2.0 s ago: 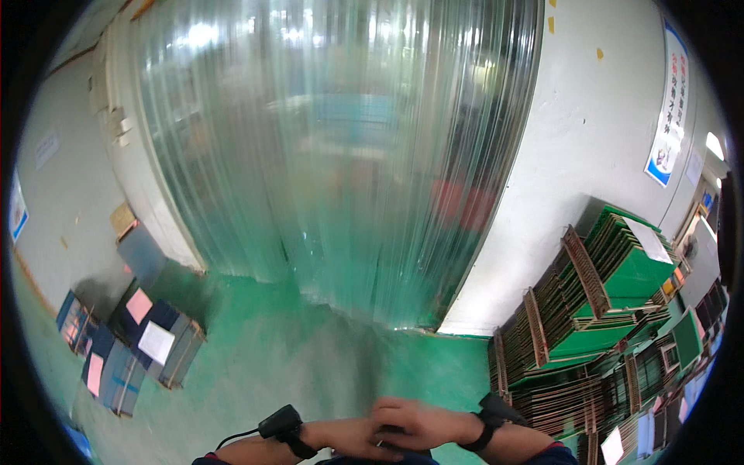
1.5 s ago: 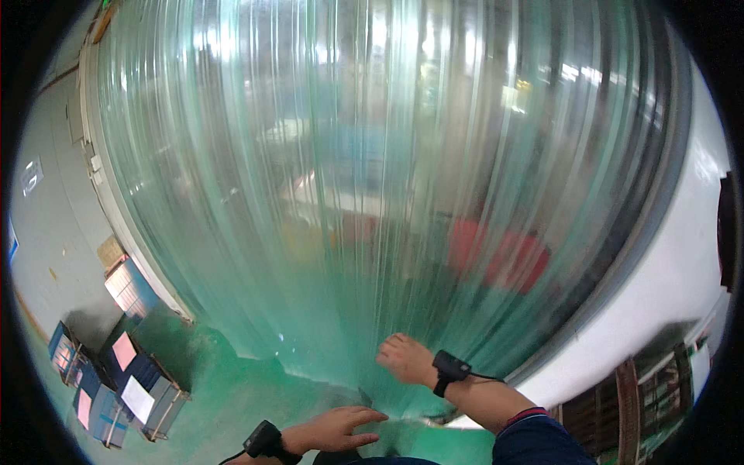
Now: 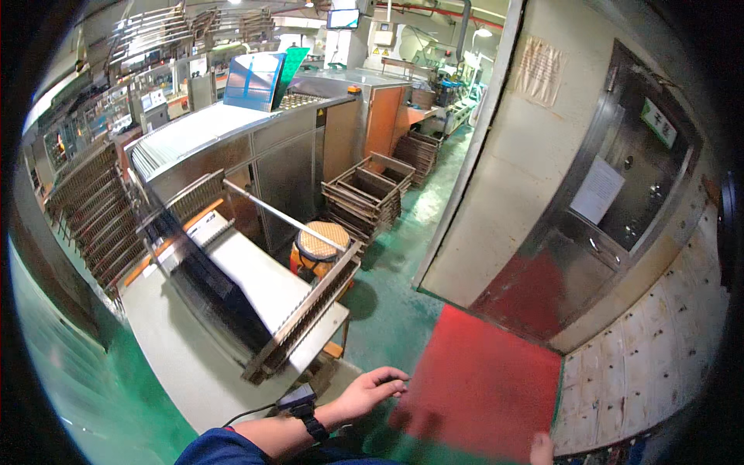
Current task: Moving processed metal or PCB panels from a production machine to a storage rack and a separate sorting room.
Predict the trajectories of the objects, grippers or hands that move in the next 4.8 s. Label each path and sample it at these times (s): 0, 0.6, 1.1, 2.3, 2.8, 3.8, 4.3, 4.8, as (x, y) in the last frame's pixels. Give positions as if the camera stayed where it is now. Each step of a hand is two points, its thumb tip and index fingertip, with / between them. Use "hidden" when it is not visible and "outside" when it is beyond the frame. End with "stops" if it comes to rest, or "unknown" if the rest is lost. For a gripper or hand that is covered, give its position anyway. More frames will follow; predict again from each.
large blue and copper panels: (252, 81) (252, 81) (252, 81) (252, 81) (252, 76) (242, 83) (249, 73) (226, 83)
left hand: (396, 382)/(404, 377) (424, 231)/(422, 228) (292, 188)/(280, 180) (253, 221)/(234, 224) (253, 237)/(243, 247) (247, 223)/(241, 233) (249, 226)/(240, 233) (214, 174)/(203, 173)
right hand: (538, 436)/(535, 435) (500, 279)/(499, 278) (424, 248)/(420, 242) (285, 88)/(286, 78) (259, 80)/(264, 74) (256, 70)/(258, 73) (290, 52)/(287, 52) (282, 54)/(277, 55)

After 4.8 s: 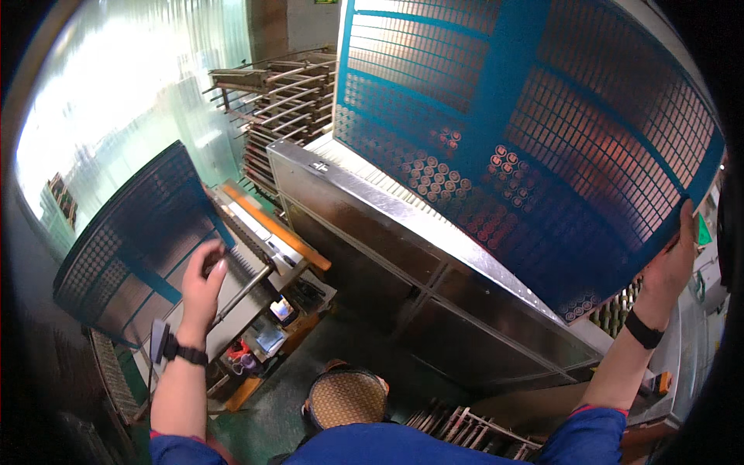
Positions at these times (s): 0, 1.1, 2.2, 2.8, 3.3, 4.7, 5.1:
large blue and copper panels: (500, 128) (403, 174) (403, 222) (342, 244) (282, 245) (84, 221) (99, 222)
left hand: (221, 265)/(218, 245) (185, 229)/(183, 211) (114, 203)/(142, 165) (152, 240)/(166, 228) (119, 254)/(129, 243) unknown
right hand: (687, 204)/(677, 192) (635, 196)/(623, 180) (597, 224)/(584, 201) (581, 203)/(555, 195) (517, 213)/(504, 199) (252, 121)/(249, 103) (226, 153)/(229, 150)

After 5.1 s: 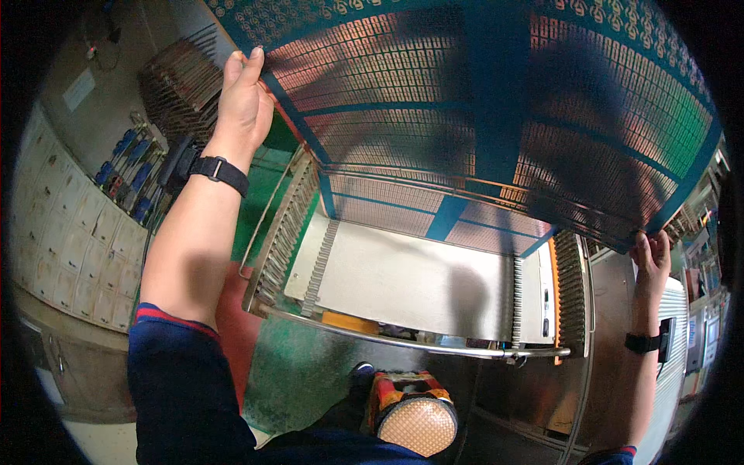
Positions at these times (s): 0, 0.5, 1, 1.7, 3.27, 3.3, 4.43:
large blue and copper panels: (494, 99) (490, 107) (464, 101) (467, 123) (475, 123) (472, 124) (511, 111)
left hand: (257, 49)/(256, 46) (260, 48)/(261, 52) (249, 66)/(237, 59) (270, 63)/(248, 61) (270, 81)/(267, 84) (269, 78)/(266, 84) (505, 38)/outside
right hand: (645, 234)/(645, 232) (630, 221)/(634, 212) (591, 206)/(593, 200) (583, 209)/(585, 208) (594, 228)/(599, 217) (596, 228)/(600, 218) (493, 361)/(507, 344)

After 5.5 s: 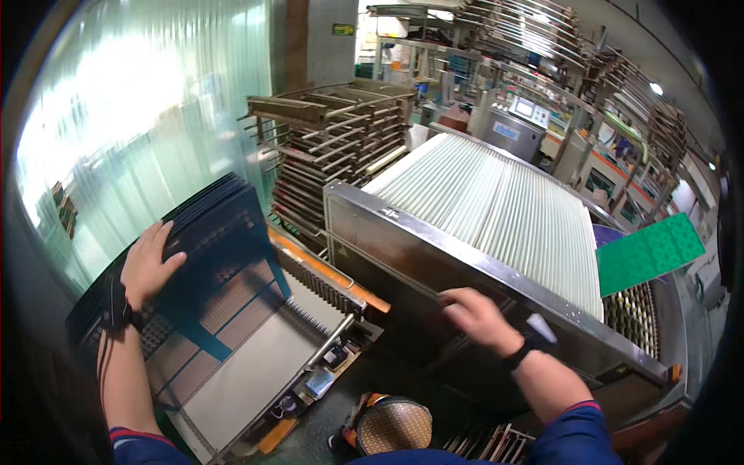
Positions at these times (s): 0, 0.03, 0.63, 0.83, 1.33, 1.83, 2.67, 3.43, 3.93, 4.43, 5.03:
large blue and copper panels: (180, 273) (185, 269) (235, 262) stops
green circuit boards with circle pattern: (648, 253) (648, 253) (654, 255) (651, 255) (620, 219) (556, 230) (562, 226) (588, 244) (293, 442) (83, 422) hidden
narrow dark blue circuit board: (607, 236) (607, 236) (607, 236) (607, 236) (607, 236) (625, 249) (641, 232) (656, 211) (655, 203) hidden (50, 316)
left hand: (178, 251)/(167, 218) (180, 255)/(170, 222) (342, 270)/(339, 240) (463, 280)/(463, 253) (564, 245)/(564, 244) (526, 251)/(520, 247) (533, 245)/(531, 244) (447, 355)/(461, 319) outside/(244, 454) outside unknown
right hand: (453, 312)/(448, 298) (476, 303)/(471, 292) (634, 282)/(636, 287) (629, 269)/(625, 272) (617, 236)/(610, 230) (626, 258)/(620, 263) (654, 243)/(651, 244) (626, 277)/(620, 256) (545, 419)/(513, 367) outside/(185, 444) unknown

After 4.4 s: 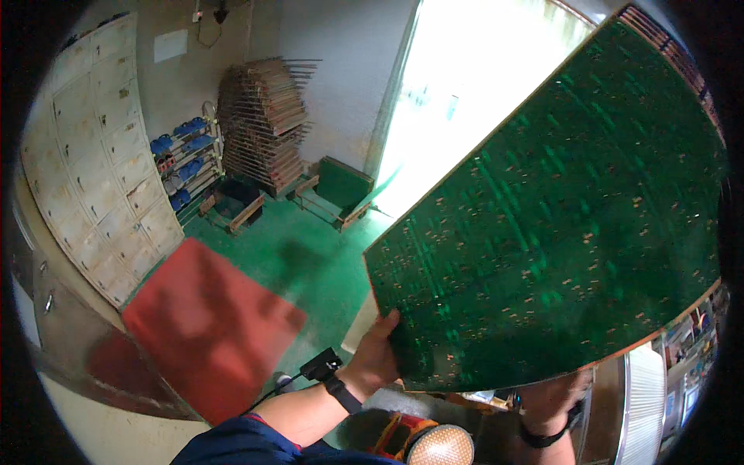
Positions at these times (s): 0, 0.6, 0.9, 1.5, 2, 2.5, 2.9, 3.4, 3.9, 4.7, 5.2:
green circuit boards with circle pattern: (558, 232) (353, 194) (351, 183) (378, 152) (446, 153) (484, 149) (519, 169) (490, 167) (460, 105) (441, 102) (456, 114)
narrow dark blue circuit board: (672, 56) (426, 116) (420, 123) (414, 113) (464, 123) (496, 125) (539, 147) (501, 145) (480, 93) (451, 81) (453, 104)
clear plastic strip curtain: (471, 81) (471, 81) (471, 81) (471, 81) (471, 81) (500, 89) (500, 175) hidden hidden hidden hidden
left hand: (396, 307)/(424, 302) (252, 230)/(268, 233) (262, 210)/(275, 212) (307, 201)/(307, 205) (394, 151)/(394, 151) (418, 150)/(420, 144) (388, 149)/(386, 144) (392, 140)/(388, 139) (413, 114)/(412, 117) (419, 105)/(419, 109) (412, 101)/(410, 103)
right hand: (586, 359)/(568, 322) (459, 153)/(438, 137) (444, 165)/(422, 152) (410, 128)/(407, 130) (461, 137)/(461, 141) (495, 140)/(496, 146) (538, 162)/(538, 173) (501, 158)/(503, 160) (481, 100)/(480, 103) (452, 89)/(452, 90) (459, 110)/(460, 112)

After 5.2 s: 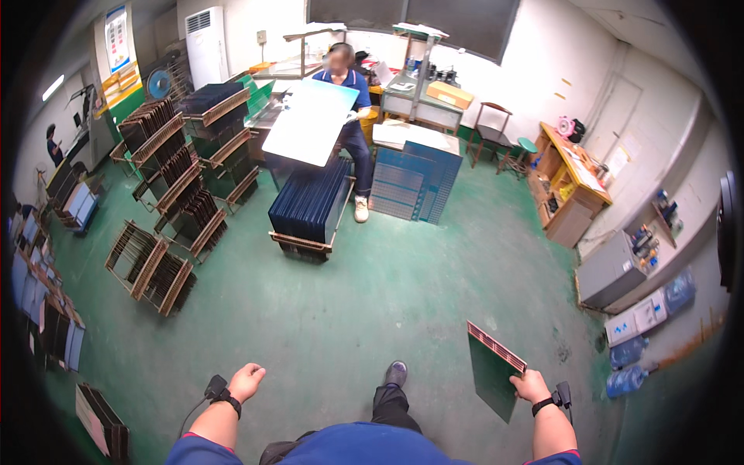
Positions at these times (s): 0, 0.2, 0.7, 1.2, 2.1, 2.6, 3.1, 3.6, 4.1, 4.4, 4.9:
green circuit boards with circle pattern: (493, 374) (502, 343) (449, 232) (402, 183) (393, 182) (393, 182) hidden hidden hidden hidden hidden
narrow dark blue circuit board: (498, 346) (500, 304) (452, 194) (407, 153) (404, 148) (404, 148) hidden hidden hidden hidden hidden
left hand: (264, 371)/(260, 370) (271, 360)/(265, 364) (311, 230)/(302, 237) (351, 219)/(344, 229) (390, 221)/(389, 231) (400, 311)/(396, 314) outside/(292, 458) unknown
right hand: (512, 380)/(516, 380) (519, 336)/(523, 338) (469, 227)/(473, 232) (421, 175)/(421, 178) (425, 177)/(425, 179) (392, 200)/(389, 204) (291, 209)/(302, 211) (159, 429)/(161, 429) (148, 393)/(149, 386) unknown

